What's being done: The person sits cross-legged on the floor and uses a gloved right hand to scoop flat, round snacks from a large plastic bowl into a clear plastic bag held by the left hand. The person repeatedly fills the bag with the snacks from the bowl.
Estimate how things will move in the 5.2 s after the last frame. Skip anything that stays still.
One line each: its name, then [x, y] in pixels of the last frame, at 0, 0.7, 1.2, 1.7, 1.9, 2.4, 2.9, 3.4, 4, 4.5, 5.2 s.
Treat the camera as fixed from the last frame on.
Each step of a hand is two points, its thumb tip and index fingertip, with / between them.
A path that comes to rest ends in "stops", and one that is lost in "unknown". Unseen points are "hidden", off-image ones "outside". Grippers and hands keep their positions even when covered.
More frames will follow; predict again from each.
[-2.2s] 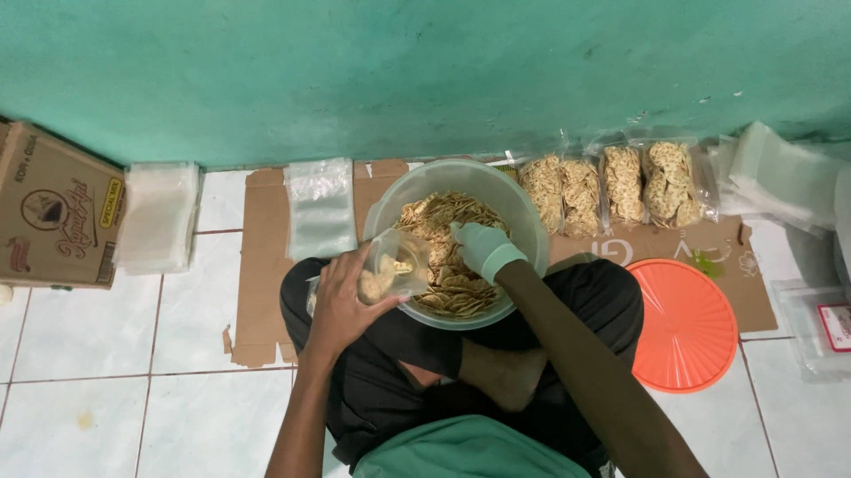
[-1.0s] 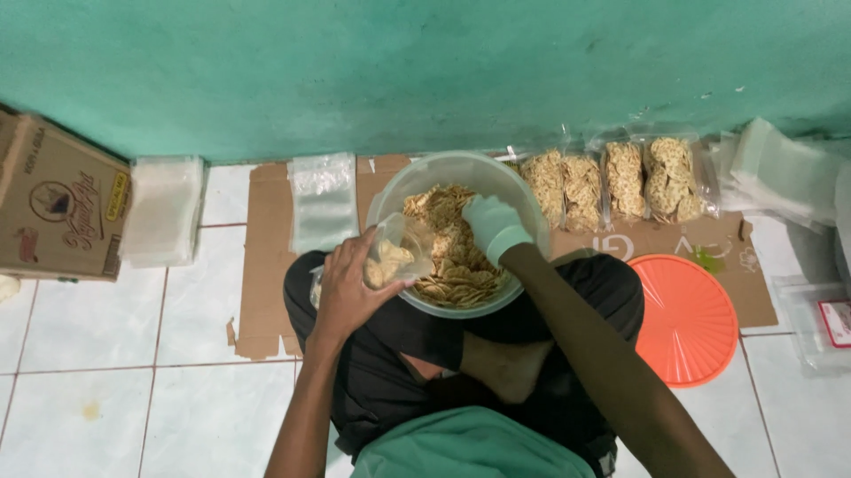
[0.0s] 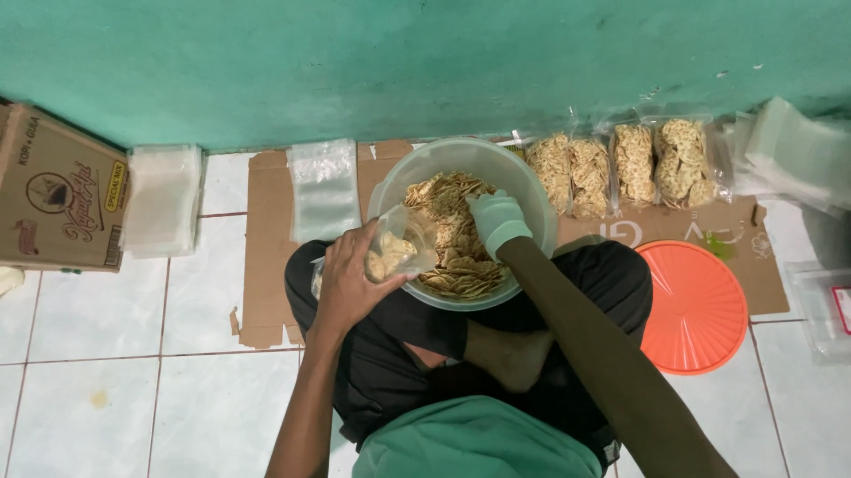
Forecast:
right hand: [492, 224]/[477, 206] [466, 231]/[478, 221] [474, 210]/[477, 208] [453, 205]/[461, 204] [428, 225]/[434, 209] [422, 229]/[418, 214] [471, 199]/[471, 192] [476, 246]/[456, 216] [475, 252]/[459, 223] [473, 246]/[461, 235] [453, 211]/[454, 204]

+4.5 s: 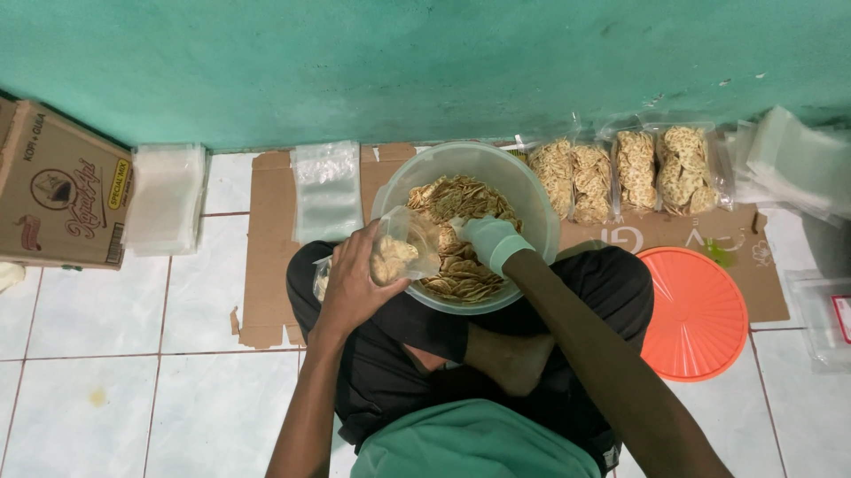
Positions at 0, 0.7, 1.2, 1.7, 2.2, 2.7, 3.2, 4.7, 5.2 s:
right hand: [475, 249]/[462, 238] [455, 214]/[456, 207] [437, 212]/[436, 198] [474, 202]/[465, 206] [477, 211]/[456, 209] [492, 194]/[471, 200] [484, 217]/[483, 214] [473, 243]/[472, 224] [471, 238]/[485, 238]

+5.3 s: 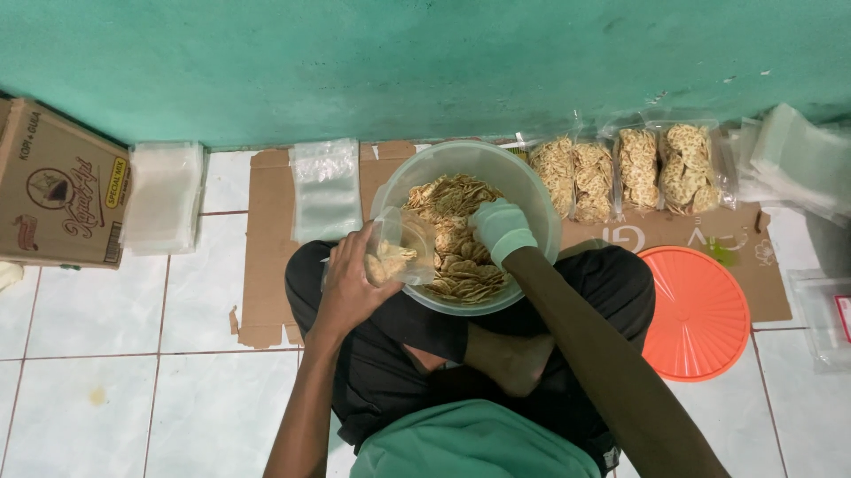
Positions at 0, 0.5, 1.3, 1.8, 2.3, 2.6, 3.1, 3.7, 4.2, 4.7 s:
flat round snack chip: hidden [469, 239] [467, 226] [440, 214] hidden hidden hidden hidden hidden hidden
right hand: [471, 229]/[485, 233] [473, 216]/[474, 210] [479, 212]/[475, 201] [453, 208]/[452, 191] [457, 203]/[458, 195] [468, 257]/[461, 230] [449, 246]/[443, 220] [449, 249]/[443, 224] [448, 251]/[449, 239] [448, 226]/[455, 222]

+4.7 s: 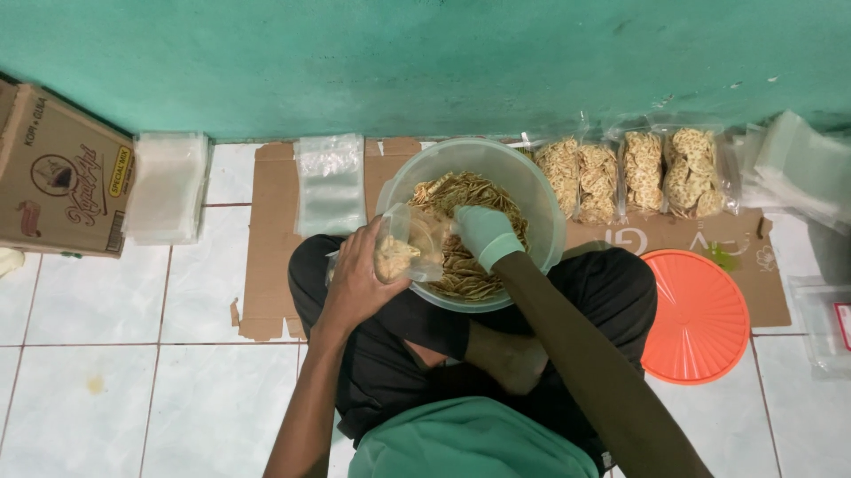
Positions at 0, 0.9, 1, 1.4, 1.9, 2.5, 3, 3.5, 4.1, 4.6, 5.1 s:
clear plastic bag of snacks: [402, 250] [400, 243] [402, 243] [403, 245] [402, 246] [449, 195] [453, 212] [481, 218] [489, 218] [487, 228] [484, 228]
left hand: [410, 281]/[383, 217] [421, 274]/[389, 215] [423, 273]/[390, 213] [422, 284]/[388, 211] [410, 276]/[380, 212] [424, 212]/[431, 148] [425, 213]/[424, 196] [439, 229]/[445, 235] [451, 234]/[454, 229] [456, 242]/[449, 236] [441, 232]/[452, 231]
right hand: [454, 222]/[461, 218] [462, 191]/[458, 186] [443, 201]/[440, 189] [451, 213]/[444, 192] [463, 216]/[449, 201] [429, 239]/[444, 214] [478, 217]/[485, 203] [502, 218]/[507, 202] [516, 228]/[518, 219] [519, 240]/[526, 238] [520, 240]/[525, 237]

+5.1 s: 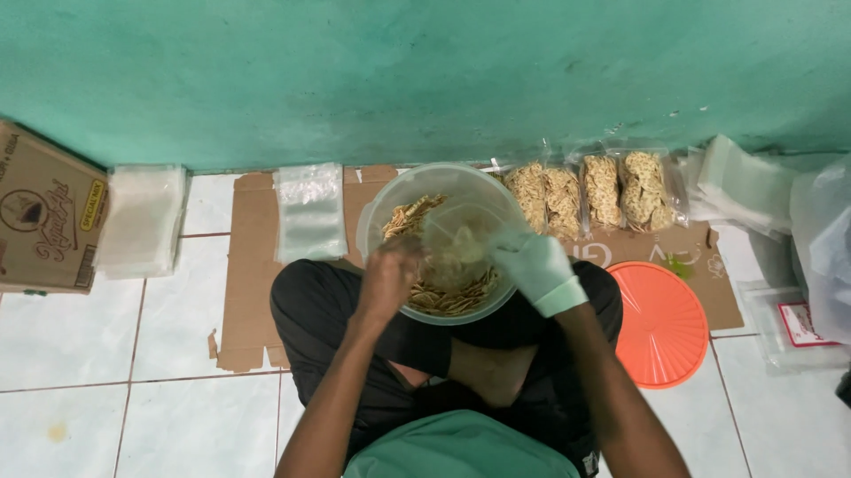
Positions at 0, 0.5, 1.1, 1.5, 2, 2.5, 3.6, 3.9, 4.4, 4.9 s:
left hand: [419, 251]/[429, 250] [454, 286]/[442, 214] [469, 275]/[439, 209] [466, 276]/[439, 213] [461, 278]/[446, 219] [464, 277]/[447, 217] [461, 269]/[444, 216] stops
right hand: [493, 258]/[497, 255] [471, 263]/[479, 247] [498, 200]/[487, 185] [472, 251]/[477, 244] [477, 252]/[474, 235] [472, 264]/[461, 230] [466, 245]/[477, 222] [473, 242]/[464, 223] [478, 226]/[462, 223] [473, 233]/[491, 201]

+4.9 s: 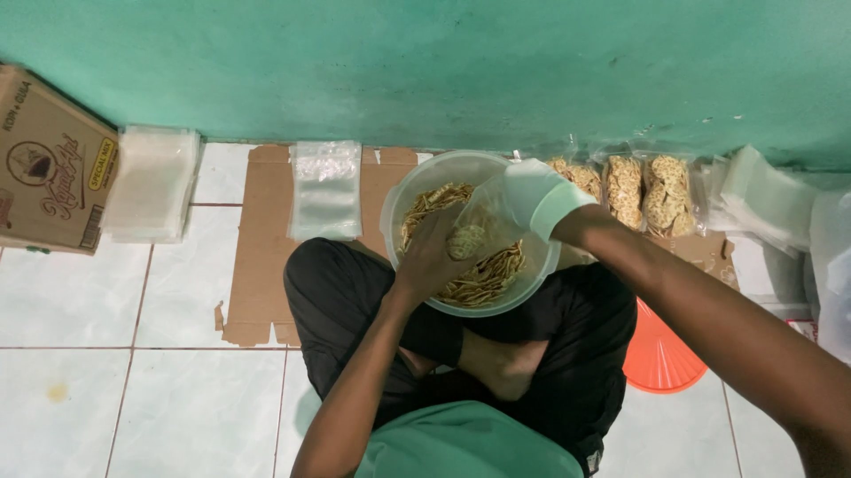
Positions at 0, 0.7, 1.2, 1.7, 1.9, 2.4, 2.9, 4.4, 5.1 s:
clear plastic bag of snacks: [475, 230] [477, 233] [475, 235] [476, 238] [476, 237] [478, 239] [476, 239] [474, 211] [391, 236]
left hand: [474, 260]/[462, 207] [475, 261]/[466, 210] [476, 262]/[466, 211] [476, 263]/[469, 210] [479, 264]/[470, 211] [487, 269]/[472, 212] [491, 271]/[469, 210] [512, 233]/[463, 158] [410, 270]/[369, 203]
right hand: [491, 227]/[512, 196] [483, 267]/[481, 225] [497, 269]/[488, 229] [488, 259]/[482, 227] [494, 263]/[487, 238] [493, 256]/[490, 234] [489, 242]/[482, 228] [501, 182]/[480, 173] [469, 245]/[468, 226]

